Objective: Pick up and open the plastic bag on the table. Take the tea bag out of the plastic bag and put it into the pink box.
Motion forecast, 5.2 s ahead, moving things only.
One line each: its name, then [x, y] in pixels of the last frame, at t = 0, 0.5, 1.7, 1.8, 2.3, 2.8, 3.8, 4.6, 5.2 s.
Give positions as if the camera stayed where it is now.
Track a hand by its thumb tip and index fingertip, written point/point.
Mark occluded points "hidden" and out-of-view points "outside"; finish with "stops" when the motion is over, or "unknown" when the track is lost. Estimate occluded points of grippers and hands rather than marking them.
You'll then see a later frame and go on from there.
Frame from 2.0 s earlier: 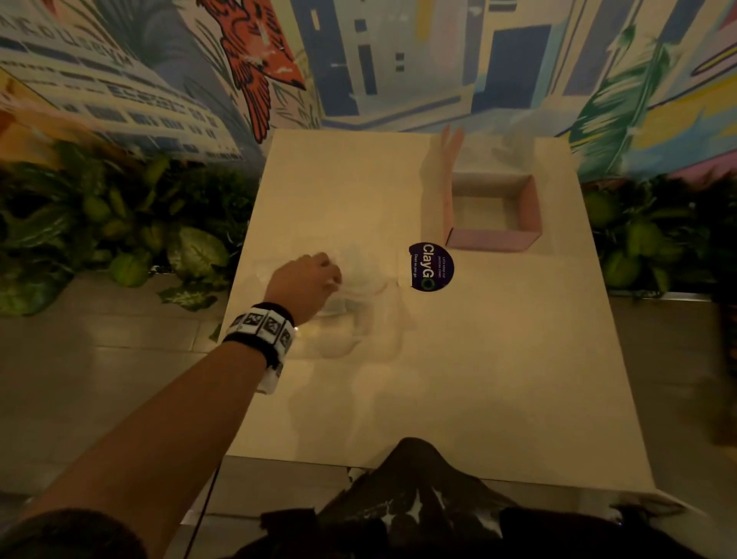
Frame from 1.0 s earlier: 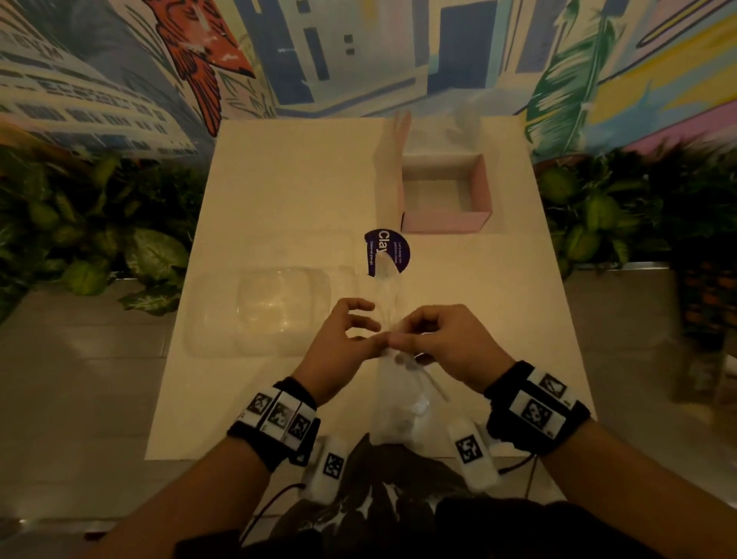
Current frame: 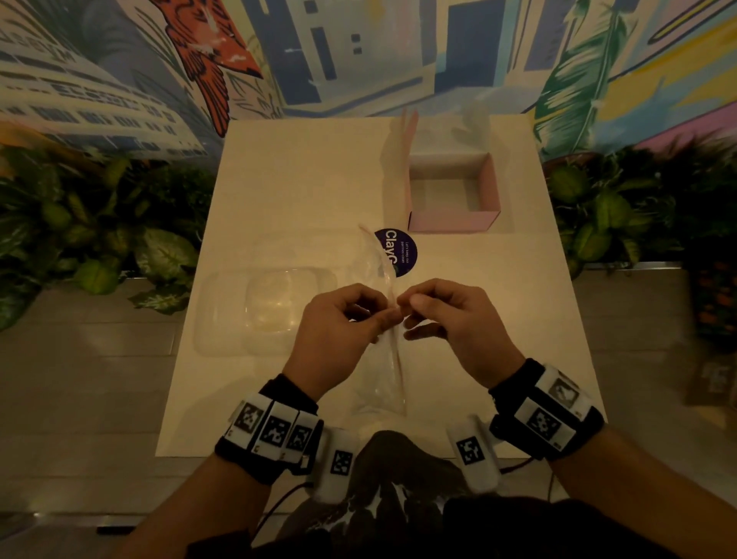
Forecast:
clear plastic zip bag: [383, 334] [376, 333] [395, 294] [396, 294] [392, 321] [398, 328] [411, 343] [394, 327] [407, 346]
left hand: [395, 312]/[391, 309] [385, 303]/[386, 303] [343, 293]/[333, 289] [320, 294]/[319, 284] [351, 304]/[367, 292] [351, 283]/[361, 300] [397, 326]/[383, 323] [353, 315]/[361, 317] [404, 335]/[388, 345]
right hand: [414, 297]/[404, 303] [410, 298]/[407, 302] [456, 262]/[451, 262] [470, 261]/[472, 261] [433, 289]/[416, 305] [423, 327]/[424, 305] [426, 290]/[399, 310] [427, 324]/[425, 306] [420, 304]/[408, 314]

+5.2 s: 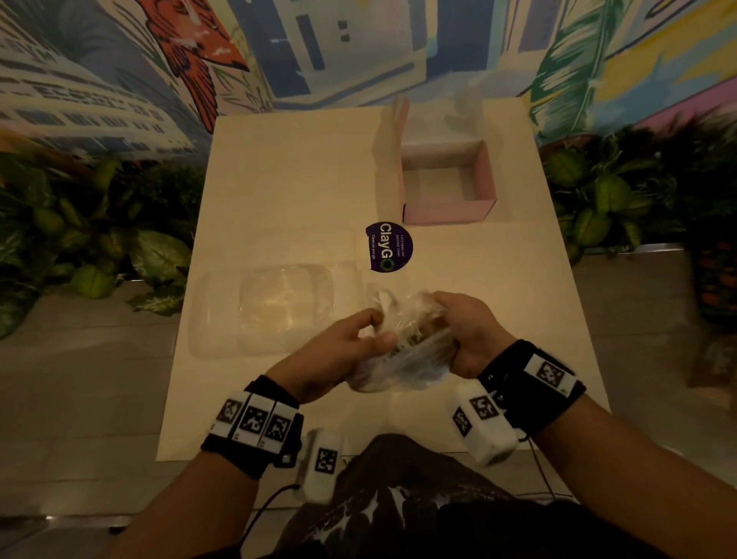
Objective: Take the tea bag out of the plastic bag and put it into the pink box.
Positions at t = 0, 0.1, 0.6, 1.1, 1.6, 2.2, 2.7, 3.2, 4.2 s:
clear plastic zip bag: [403, 343] [406, 339] [396, 317] [387, 313] [374, 263] [361, 316] [337, 320] [355, 312] [390, 288]
left hand: [398, 333]/[384, 343] [390, 315]/[389, 332] [370, 318]/[369, 300] [356, 345]/[361, 265] [302, 273]/[340, 273] [337, 285]/[331, 263] [286, 278]/[338, 291] [316, 270]/[363, 286] [366, 260]/[390, 269]
right hand: [415, 299]/[403, 309] [420, 288]/[412, 303] [450, 317]/[416, 318] [430, 340]/[416, 277] [414, 315]/[405, 233] [372, 306]/[365, 312] [347, 311]/[326, 286] [351, 285]/[337, 285] [388, 274]/[377, 262]

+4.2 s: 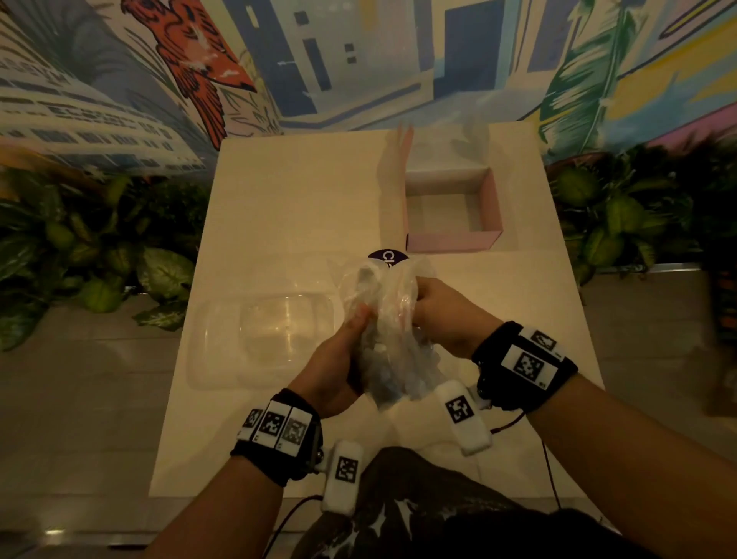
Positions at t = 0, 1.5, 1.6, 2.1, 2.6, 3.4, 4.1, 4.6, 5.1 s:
clear plastic zip bag: [389, 332] [400, 283] [396, 283] [410, 255] [355, 269] [360, 291] [367, 293] [364, 330] [378, 336]
first bunch of tea bags: hidden [437, 165] [435, 147] [463, 31] [480, 58] [433, 208] [432, 215] stops
second bunch of tea bags: hidden [402, 274] [399, 272] [409, 241] [357, 265] [359, 287] hidden hidden hidden
left hand: [365, 305]/[390, 309] [361, 284]/[396, 267] [365, 281]/[404, 267] [378, 250]/[419, 243] [335, 286]/[375, 259] [332, 302]/[363, 279] [357, 281]/[375, 275] [342, 284]/[370, 286] [363, 282]/[389, 295]
right hand: [388, 319]/[376, 305] [422, 179]/[417, 139] [426, 156]/[417, 111] [474, 8]/outside [467, 58]/[473, 42] [427, 202]/[444, 208] [380, 287]/[366, 264] [373, 332]/[362, 321] [387, 357]/[376, 340]

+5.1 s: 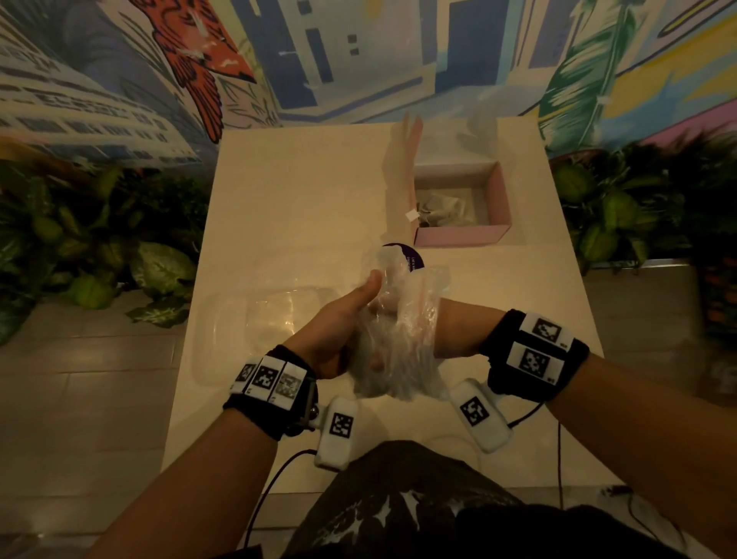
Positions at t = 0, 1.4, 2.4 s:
clear plastic zip bag: [398, 328] [396, 249] [387, 264]
second bunch of tea bags: hidden [468, 161] [446, 203]
left hand: [384, 274]/[408, 287] [369, 261]/[398, 232] [349, 281]/[389, 250]
right hand: [407, 350]/[393, 334] [483, 140]/[466, 133] [461, 213]/[462, 204]

